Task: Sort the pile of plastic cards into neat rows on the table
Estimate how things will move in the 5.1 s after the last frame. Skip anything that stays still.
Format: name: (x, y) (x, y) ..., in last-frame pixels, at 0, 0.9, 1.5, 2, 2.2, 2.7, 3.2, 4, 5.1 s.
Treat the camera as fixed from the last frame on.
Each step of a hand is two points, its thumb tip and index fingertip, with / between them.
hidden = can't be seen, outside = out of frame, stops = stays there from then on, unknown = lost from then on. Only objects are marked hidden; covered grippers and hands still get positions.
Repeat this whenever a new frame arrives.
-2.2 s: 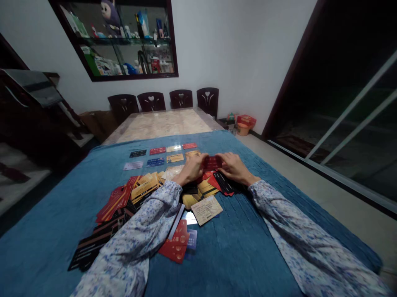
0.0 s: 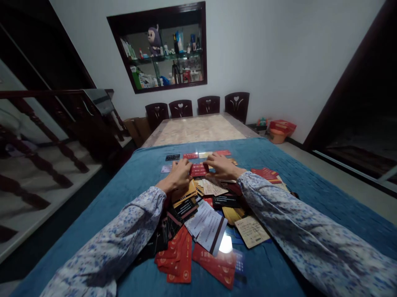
red plastic card: (199, 170) (189, 154) stops
left hand: (189, 177)/(192, 171) (180, 161)/(183, 158) (184, 161)/(186, 159) (184, 161)/(185, 161) (184, 162)/(185, 161) (183, 161)/(185, 161) (184, 160)/(185, 157) (197, 159)/(201, 155) (247, 181)/(248, 175)
right hand: (207, 176)/(203, 166) (195, 159)/(195, 154) (196, 159)/(195, 155) (197, 160)/(197, 156) (197, 160)/(197, 157) (197, 158)/(197, 157) (197, 159)/(198, 156) (207, 153)/(207, 155) (267, 174)/(265, 176)

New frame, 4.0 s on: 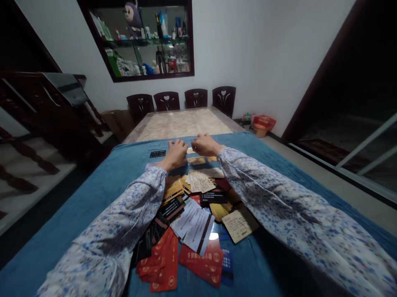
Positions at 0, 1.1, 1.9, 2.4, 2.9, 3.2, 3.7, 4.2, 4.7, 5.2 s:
black plastic card: hidden (258, 190) (271, 190) (268, 191) (267, 192) (267, 193) (264, 189) (263, 185) stops
left hand: (183, 155)/(188, 151) (234, 176)/(235, 170) (268, 206)/(268, 197) (268, 208)/(260, 201) (266, 210)/(257, 198) (265, 204)/(257, 199) (249, 188)/(257, 189) (245, 188)/(254, 181) (247, 192)/(255, 179) (247, 191)/(254, 176)
right hand: (194, 149)/(194, 150) (252, 168)/(250, 170) (280, 187)/(268, 184) (279, 195)/(272, 193) (278, 201)/(266, 194) (279, 200)/(269, 195) (278, 187)/(268, 184) (274, 191)/(267, 179) (271, 194)/(265, 176) (270, 190)/(263, 173)

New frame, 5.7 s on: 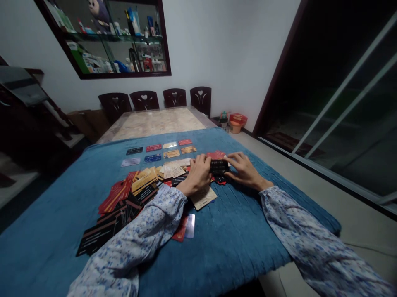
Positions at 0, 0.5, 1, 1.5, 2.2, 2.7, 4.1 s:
black plastic card: (219, 167) (207, 166) (186, 168) (162, 163) (136, 159) (129, 154) (132, 152)
left hand: (208, 174)/(211, 163) (200, 174)/(201, 165) (180, 175)/(183, 168) (158, 173)/(162, 165) (136, 169)/(140, 160) (129, 164)/(133, 156) (129, 160)/(133, 158)
right hand: (226, 172)/(220, 160) (214, 172)/(210, 161) (197, 172)/(193, 162) (176, 170)/(173, 160) (154, 165)/(150, 157) (145, 160)/(144, 154) (144, 157)/(144, 153)

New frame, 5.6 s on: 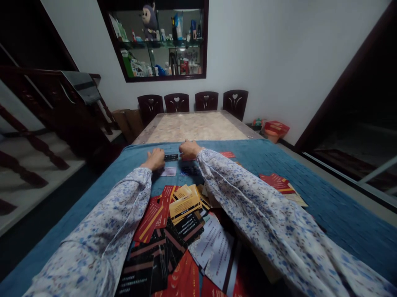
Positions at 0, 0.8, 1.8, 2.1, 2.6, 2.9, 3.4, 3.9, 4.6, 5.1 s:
red plastic card: (277, 185) (277, 185) (277, 185) (277, 185) (278, 183) (279, 184) (285, 185) stops
left hand: (162, 161)/(165, 157) (181, 164)/(185, 159) (241, 189)/(244, 183) (257, 194)/(257, 188) (283, 193)/(271, 189) (277, 193)/(272, 192) (283, 197)/(275, 197) (284, 194)/(276, 197) (266, 185)/(280, 180) (264, 184)/(272, 178)
right hand: (181, 157)/(181, 155) (209, 157)/(205, 159) (264, 175)/(260, 178) (276, 181)/(272, 182) (279, 187)/(270, 182) (281, 190)/(274, 186) (282, 196)/(277, 189) (290, 194)/(283, 191) (291, 190)/(282, 180) (289, 189)/(280, 176)

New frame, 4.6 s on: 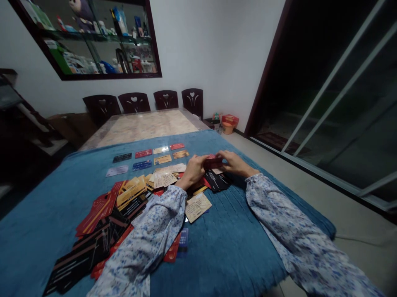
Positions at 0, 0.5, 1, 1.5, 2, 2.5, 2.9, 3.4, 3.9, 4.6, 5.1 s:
red plastic card: (213, 162) (213, 161) (212, 161) (211, 161) (210, 162) (207, 163) (200, 164) (179, 164) (160, 162) (144, 158) (142, 156)
left hand: (202, 165)/(211, 159) (201, 165)/(206, 159) (201, 166)/(206, 160) (203, 167)/(205, 158) (201, 167)/(202, 163) (199, 169)/(201, 166) (192, 169)/(192, 166) (172, 172)/(173, 167) (153, 169)/(155, 167) (139, 166)/(142, 163) (137, 162)/(139, 161)
right hand: (219, 165)/(213, 159) (219, 165)/(213, 157) (219, 166)/(212, 158) (218, 166)/(212, 156) (216, 167)/(212, 157) (214, 168)/(209, 159) (206, 168)/(205, 161) (187, 168)/(186, 162) (170, 166)/(170, 161) (155, 163)/(156, 158) (153, 159)/(152, 155)

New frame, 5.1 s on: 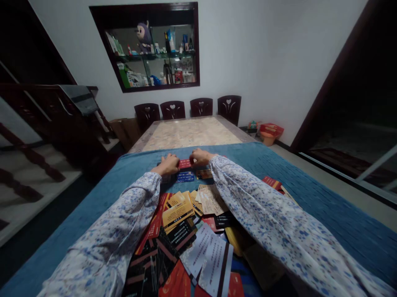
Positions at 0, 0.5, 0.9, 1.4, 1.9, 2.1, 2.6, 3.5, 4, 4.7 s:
left hand: (177, 169)/(179, 168) (177, 168)/(179, 166) (177, 169)/(178, 168) (176, 168)/(178, 168) (176, 168)/(177, 167) (176, 166)/(178, 166) (179, 162)/(181, 165) (206, 178)/(210, 177) (236, 196)/(236, 190) (296, 239)/(291, 224)
right hand: (193, 168)/(192, 164) (191, 167)/(191, 163) (191, 167)/(191, 164) (191, 167)/(191, 163) (190, 167)/(192, 162) (192, 163)/(193, 160) (200, 158)/(198, 159) (235, 170)/(232, 173) (257, 183)/(257, 186) (273, 194)/(267, 195)

